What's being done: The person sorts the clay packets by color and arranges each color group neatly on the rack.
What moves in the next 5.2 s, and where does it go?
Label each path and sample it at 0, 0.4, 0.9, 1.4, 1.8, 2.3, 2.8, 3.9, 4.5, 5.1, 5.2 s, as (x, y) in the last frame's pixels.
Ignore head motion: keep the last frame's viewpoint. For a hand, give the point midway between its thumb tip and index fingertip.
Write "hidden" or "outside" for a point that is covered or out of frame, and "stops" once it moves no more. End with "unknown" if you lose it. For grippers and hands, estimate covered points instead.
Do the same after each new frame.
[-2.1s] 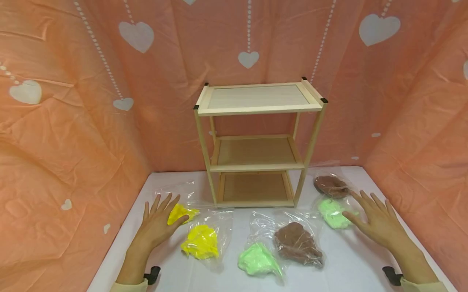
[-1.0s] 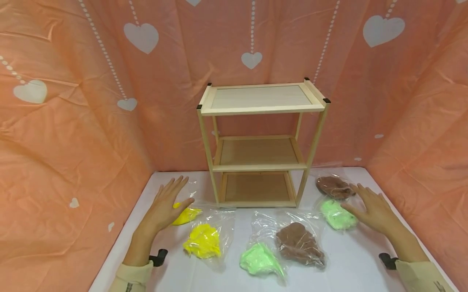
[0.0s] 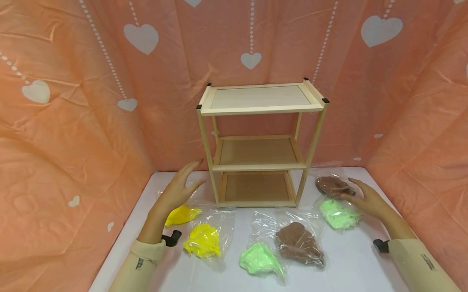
small brown clay packet: (333, 186) (333, 186) (333, 186) (331, 186) (330, 186) (328, 177) (336, 163) (356, 114) (335, 95) (286, 88) (276, 88)
left hand: (201, 171) (205, 165) (208, 163) stops
right hand: (343, 188) (344, 187) (347, 188) (345, 189) (344, 187) (344, 180) (352, 171) (376, 131) (357, 111) (312, 99) (303, 97)

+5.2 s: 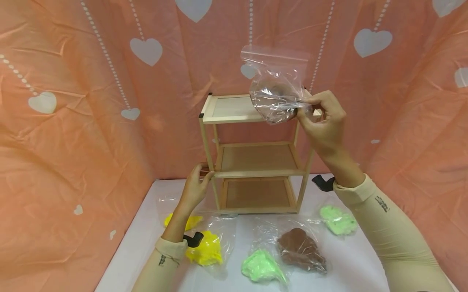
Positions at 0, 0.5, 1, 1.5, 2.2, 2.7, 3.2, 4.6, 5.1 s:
small brown clay packet: (275, 96) (244, 96) (237, 96) (233, 101) (230, 103) stops
right hand: (301, 104) (268, 101) (254, 100) (246, 102) (240, 97) (258, 109) (274, 139) (307, 228) (311, 251)

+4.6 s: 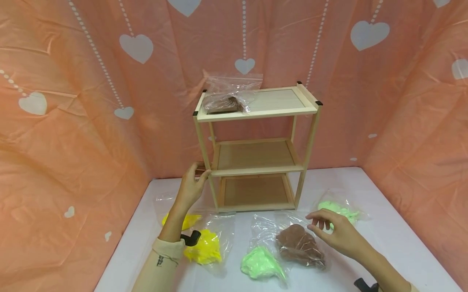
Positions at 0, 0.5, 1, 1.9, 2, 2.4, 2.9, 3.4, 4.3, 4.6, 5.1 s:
large brown clay packet: (298, 244) (298, 244) (298, 244) (297, 243) (297, 242) (296, 236) (293, 222) (294, 204) (296, 166) (297, 140) (289, 104)
right hand: (305, 225) (309, 247) (310, 254) (309, 250) (309, 248) (311, 240) (312, 229) (317, 212) (327, 176) (325, 152) (313, 114)

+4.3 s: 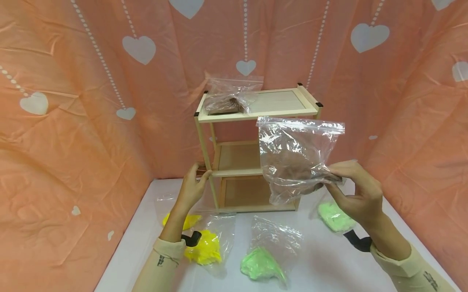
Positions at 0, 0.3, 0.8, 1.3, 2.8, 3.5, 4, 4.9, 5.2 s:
large brown clay packet: (296, 166) (297, 141) (289, 105) (282, 90) (279, 97) stops
right hand: (326, 177) (325, 153) (313, 115) (304, 96) (295, 94) (306, 99) (331, 117) (341, 170) (343, 190)

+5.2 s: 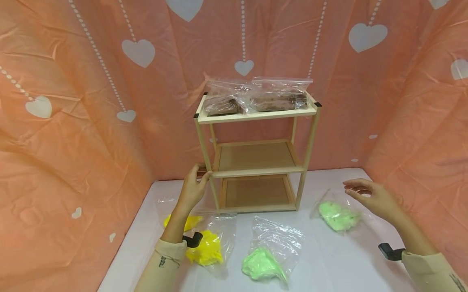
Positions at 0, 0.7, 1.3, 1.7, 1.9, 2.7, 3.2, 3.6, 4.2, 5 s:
light green clay packet: (338, 217) (338, 217) (337, 215) (337, 215) (337, 215) (337, 208) (337, 188) (337, 182) (317, 185) (263, 177)
right hand: (343, 189) (352, 214) (351, 216) (350, 219) (351, 220) (350, 216) (349, 201) (349, 197) (330, 195) (275, 189)

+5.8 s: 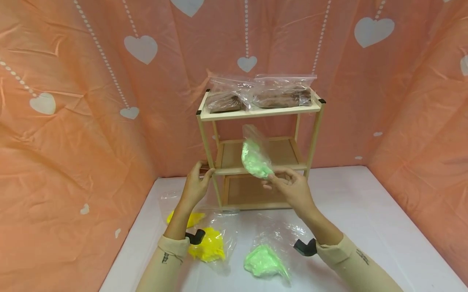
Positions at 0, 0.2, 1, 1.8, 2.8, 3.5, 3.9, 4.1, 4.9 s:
light green clay packet: (256, 158) (250, 157) (236, 151) (232, 155) stops
right hand: (266, 176) (263, 174) (249, 162) (242, 160) (249, 167) (259, 208) (266, 228) (271, 238) (277, 265)

